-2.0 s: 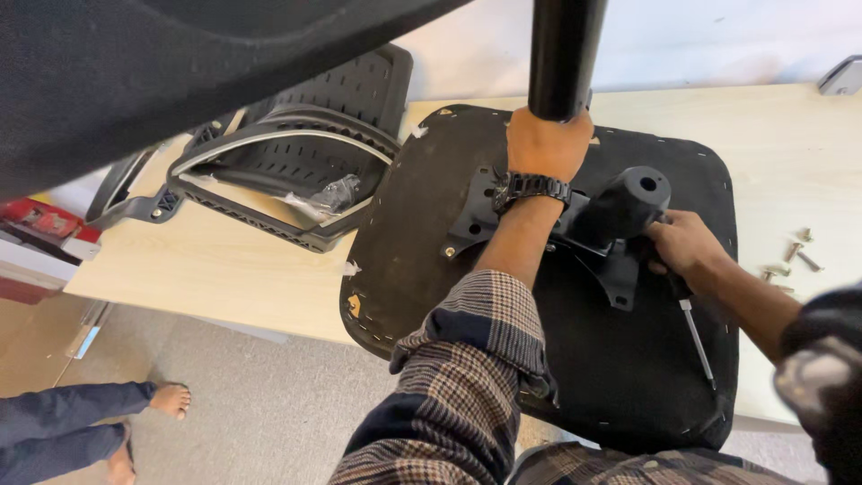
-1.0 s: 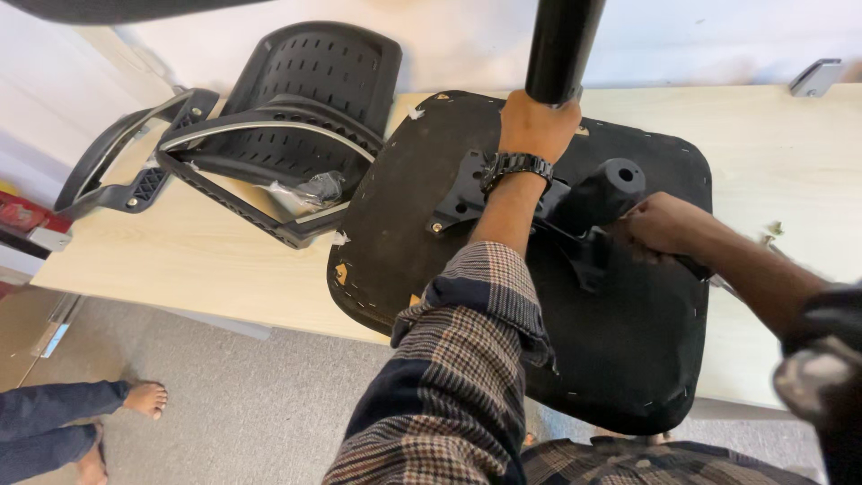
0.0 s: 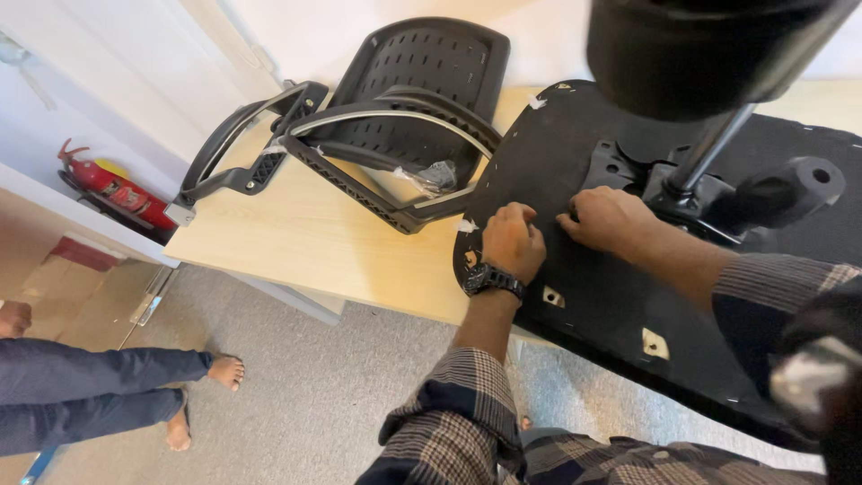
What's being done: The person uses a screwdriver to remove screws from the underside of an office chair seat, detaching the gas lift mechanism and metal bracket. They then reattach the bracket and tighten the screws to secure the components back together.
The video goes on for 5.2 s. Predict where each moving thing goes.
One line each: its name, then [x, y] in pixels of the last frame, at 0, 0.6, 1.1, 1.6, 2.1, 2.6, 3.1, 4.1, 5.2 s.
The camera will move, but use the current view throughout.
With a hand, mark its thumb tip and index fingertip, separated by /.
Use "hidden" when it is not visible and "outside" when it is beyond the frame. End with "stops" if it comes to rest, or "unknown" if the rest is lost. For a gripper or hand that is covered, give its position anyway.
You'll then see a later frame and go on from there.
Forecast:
black-handled screwdriver: [711, 230] [715, 224] [613, 178] [621, 194] [614, 190] [598, 186] [578, 188] [629, 146] [739, 235]
left hand: [528, 225]/[526, 213] [538, 241]/[536, 226] [571, 245]/[559, 223] [571, 235]/[566, 227] [569, 231]/[562, 226] [566, 230]/[561, 224] [563, 231]/[557, 227] [617, 179]/[606, 160] [572, 221]/[569, 218]
right hand: [559, 221]/[580, 223] [555, 237]/[565, 227] [665, 89]/[661, 117] [673, 115]/[663, 148] [662, 119]/[644, 161] [615, 127]/[607, 139] [594, 125]/[589, 124] [624, 116]/[662, 92] [782, 238]/[810, 229]

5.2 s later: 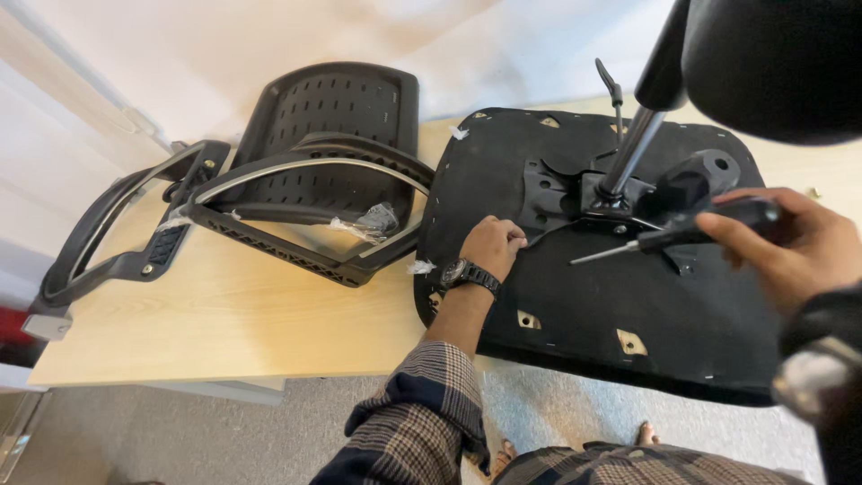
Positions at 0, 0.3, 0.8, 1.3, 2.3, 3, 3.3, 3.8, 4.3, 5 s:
black-handled screwdriver: [673, 234] [761, 287] [724, 278] [710, 278] [616, 188] [605, 209] [600, 209] [580, 177] [583, 187] [588, 177]
left hand: [523, 240]/[519, 237] [529, 246]/[521, 242] [521, 246]/[503, 236] [534, 244]/[515, 255] [522, 241]/[518, 224] [542, 248]/[536, 242] [542, 247]/[534, 240] [545, 247]/[531, 242] [557, 213]/[559, 204] [562, 210]/[563, 191]
right hand: [709, 233]/[726, 221] [843, 258]/[831, 273] [774, 221]/[750, 240] [747, 216]/[731, 236] [650, 138]/[647, 140] [633, 169]/[636, 167] [618, 171]/[624, 164] [592, 176]/[595, 142] [592, 180]/[587, 147] [597, 162]/[612, 134]

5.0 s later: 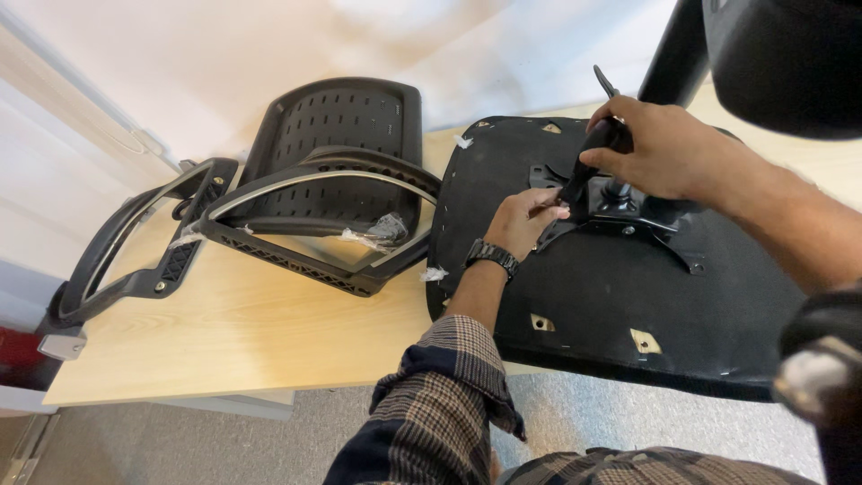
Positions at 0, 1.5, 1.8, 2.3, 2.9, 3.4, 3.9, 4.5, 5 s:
black-handled screwdriver: [582, 172] [581, 184] [583, 185] [581, 177] [593, 175] [628, 201] [535, 330] [414, 233] [368, 254]
left hand: [561, 208]/[561, 189] [563, 218]/[561, 202] [574, 213]/[563, 191] [585, 212]/[574, 187] [583, 217]/[573, 195] [529, 281]/[526, 263] [408, 330]/[416, 315] [237, 253]/[220, 238] [199, 270]/[182, 235]
right hand: [589, 156]/[604, 129] [579, 171]/[620, 149] [573, 160]/[620, 169] [572, 177]/[608, 162] [565, 195]/[588, 147] [640, 206]/[654, 172] [515, 342]/[510, 322] [396, 239]/[408, 190] [295, 219]/[318, 164]

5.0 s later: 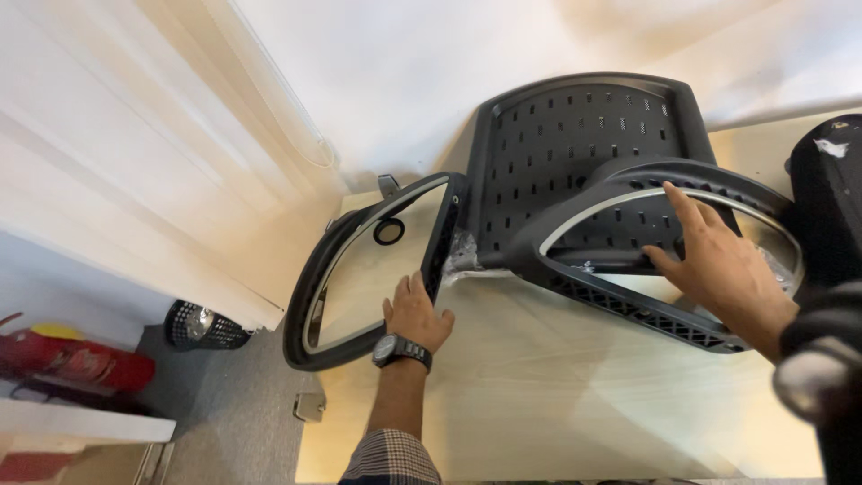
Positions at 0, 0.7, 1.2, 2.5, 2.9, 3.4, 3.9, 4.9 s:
black-handled screwdriver: [739, 289] [648, 323] [686, 327] outside outside outside outside outside
black armrest with silver trim: [660, 249] [653, 245] [684, 251] [587, 228] [586, 252] stops
black armrest with silver trim: [374, 269] [366, 275] [377, 279] [332, 229] stops
left hand: [448, 311]/[414, 270] [424, 280]/[414, 276] [440, 287]/[434, 280] [596, 262]/[592, 234] outside outside outside outside
right hand: [647, 252]/[672, 184] [615, 326]/[638, 285] [641, 327]/[663, 308] outside outside outside outside outside

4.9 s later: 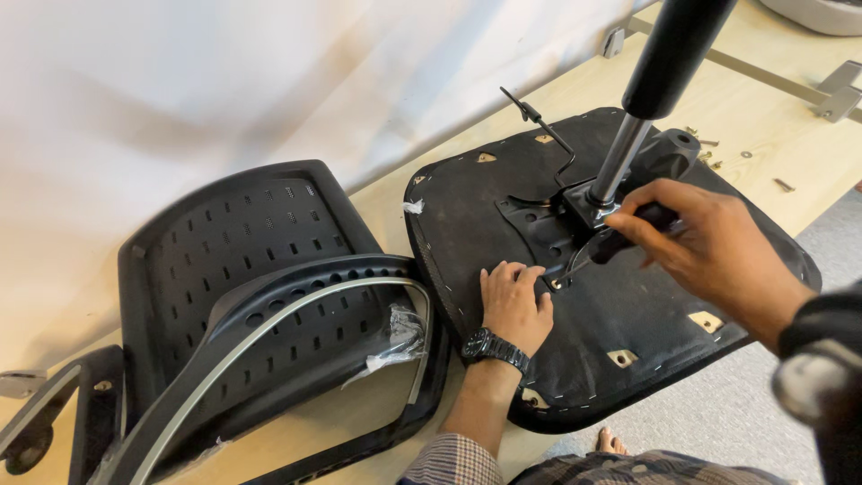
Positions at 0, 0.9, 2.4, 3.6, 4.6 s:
black-handled screwdriver: [613, 242] [597, 215] [617, 208] [618, 225] [608, 222]
left hand: [545, 296]/[541, 271] [590, 252]/[597, 234] [604, 253]/[597, 223] [598, 256]/[606, 230] [613, 255]/[608, 230]
right hand: [621, 225]/[628, 214] [590, 215]/[604, 190] [612, 218]/[629, 187] [615, 233]/[612, 193] [583, 219]/[612, 196]

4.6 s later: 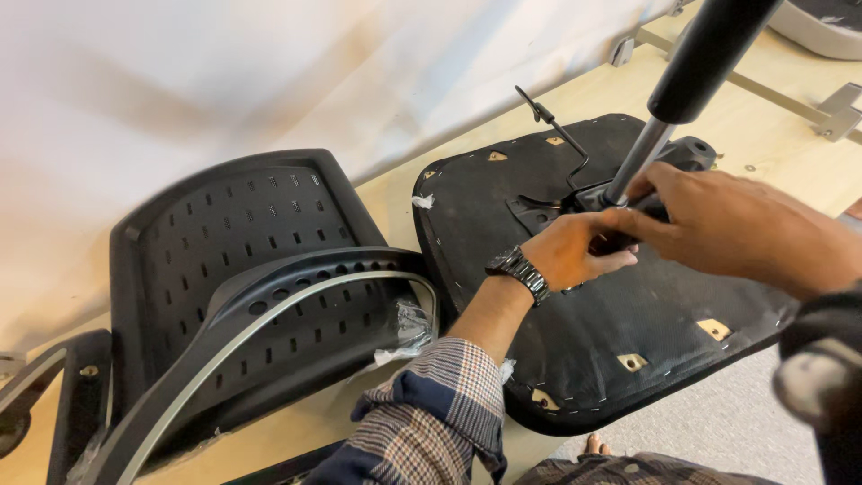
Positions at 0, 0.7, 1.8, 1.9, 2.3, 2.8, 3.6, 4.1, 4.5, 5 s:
black-handled screwdriver: [628, 229] [634, 221] [632, 224] [632, 230] [623, 224] [632, 227] [644, 239] stops
left hand: [628, 263]/[622, 239] [621, 256]/[617, 231] [617, 262]/[622, 227] [607, 264]/[617, 230] [611, 260]/[619, 237] [613, 263]/[617, 237] [574, 278]/[575, 259] [571, 289]/[570, 278] [575, 289]/[552, 241] [574, 289]/[549, 241]
right hand: [604, 225]/[632, 203] [629, 237]/[629, 193] [622, 234]/[652, 208] [632, 238]/[637, 196] [610, 229]/[622, 188] [630, 233]/[668, 214] [661, 211]/[707, 237] [646, 222]/[688, 236] [666, 239]/[665, 227] [668, 244]/[668, 231]

